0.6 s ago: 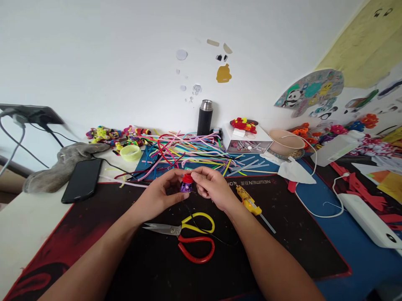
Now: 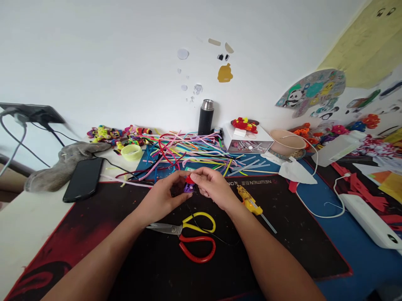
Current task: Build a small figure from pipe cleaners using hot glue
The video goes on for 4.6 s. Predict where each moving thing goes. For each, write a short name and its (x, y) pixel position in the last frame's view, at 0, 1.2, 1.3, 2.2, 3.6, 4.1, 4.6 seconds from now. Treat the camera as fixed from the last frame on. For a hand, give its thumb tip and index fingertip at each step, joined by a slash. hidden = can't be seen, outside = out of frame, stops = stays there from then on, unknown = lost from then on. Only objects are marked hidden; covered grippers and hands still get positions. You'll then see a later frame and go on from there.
left hand: (191, 193)/(194, 178) (191, 195)/(189, 183) (190, 194)/(187, 183) (188, 194)/(187, 182) (124, 147)/(136, 151) (112, 147)/(122, 150) (104, 148)/(115, 150)
right hand: (190, 174)/(192, 178) (198, 165)/(194, 172) (198, 165)/(194, 172) (198, 166)/(195, 173) (221, 151)/(223, 173) (185, 175)/(185, 170) (173, 164)/(174, 158)

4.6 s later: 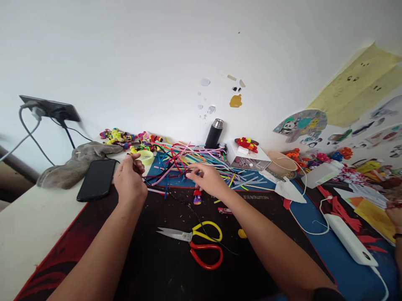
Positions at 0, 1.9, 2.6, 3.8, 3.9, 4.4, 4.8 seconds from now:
long red pipe cleaner: (174, 156) (174, 156) (174, 156) (174, 156) (175, 161) (177, 168) (176, 163)
right hand: (188, 173)/(187, 167) (168, 184)/(168, 186) (186, 180)/(185, 184) (190, 188)/(189, 192) (191, 187)/(189, 190) (191, 183)/(190, 186) (201, 177)/(201, 184)

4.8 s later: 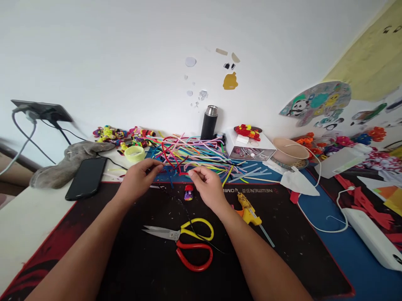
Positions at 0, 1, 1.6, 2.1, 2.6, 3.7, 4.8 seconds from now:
long red pipe cleaner: (166, 157) (157, 147) (156, 139) (155, 130) (158, 157) (162, 161) (174, 178)
left hand: (164, 168)/(165, 169) (148, 133)/(146, 136) unknown
right hand: (187, 172)/(189, 179) (204, 166)/(202, 173) (204, 165)/(202, 172) (208, 163)/(206, 170) (205, 170)/(203, 173) (207, 169)/(205, 169) (208, 162)/(202, 169)

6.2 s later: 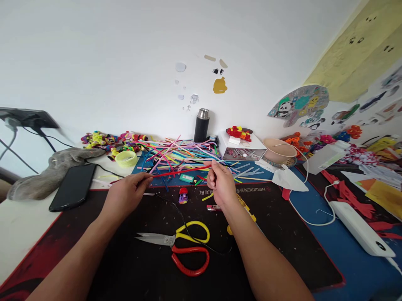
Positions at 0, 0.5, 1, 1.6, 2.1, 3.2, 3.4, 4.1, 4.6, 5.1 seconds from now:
long red pipe cleaner: (175, 173) (173, 167) (173, 164) (156, 180) (140, 171) (133, 168) (137, 169) (147, 174) (148, 174) (145, 172)
left hand: (151, 178)/(153, 180) (139, 169)/(137, 171) (127, 161)/(132, 160) (165, 184)/(172, 182) (153, 175)/(157, 175) (143, 167)/(145, 168) (146, 169)/(148, 169) (153, 173)/(155, 175) stops
right hand: (211, 158)/(204, 164) (214, 156)/(208, 162) (212, 158)/(206, 162) (189, 173)/(181, 181) (188, 172)/(183, 179) (211, 160)/(207, 162) (205, 163)/(201, 167) (200, 165)/(196, 170) (192, 171)/(189, 175) (198, 169)/(195, 173)

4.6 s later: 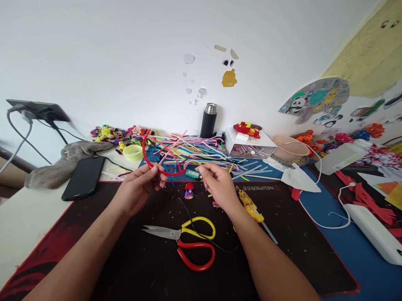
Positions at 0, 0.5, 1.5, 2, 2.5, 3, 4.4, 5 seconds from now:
left hand: (160, 167)/(162, 170) (160, 168)/(162, 171) (159, 170)/(152, 174) (181, 187)/(180, 184) (176, 180)/(174, 183) (182, 189)/(182, 192) (183, 187)/(185, 181) (182, 188)/(182, 188)
right hand: (199, 167)/(196, 171) (205, 164)/(201, 169) (201, 173)/(200, 176) (185, 188)/(184, 190) (182, 183)/(182, 186) (183, 185)/(183, 190) (184, 184)/(183, 190) (182, 185)/(181, 194)

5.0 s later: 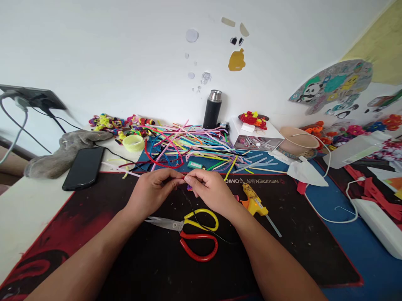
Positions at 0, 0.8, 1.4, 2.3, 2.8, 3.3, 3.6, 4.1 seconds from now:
left hand: (184, 180)/(185, 180) (184, 180)/(184, 183) (183, 179)/(184, 183) (193, 187)/(188, 171) (192, 190)/(190, 178) (192, 186)/(190, 175) (192, 186)/(190, 175) (192, 188)/(189, 178)
right hand: (185, 177)/(184, 186) (186, 180)/(184, 182) (187, 180)/(185, 184) (198, 169)/(196, 172) stops

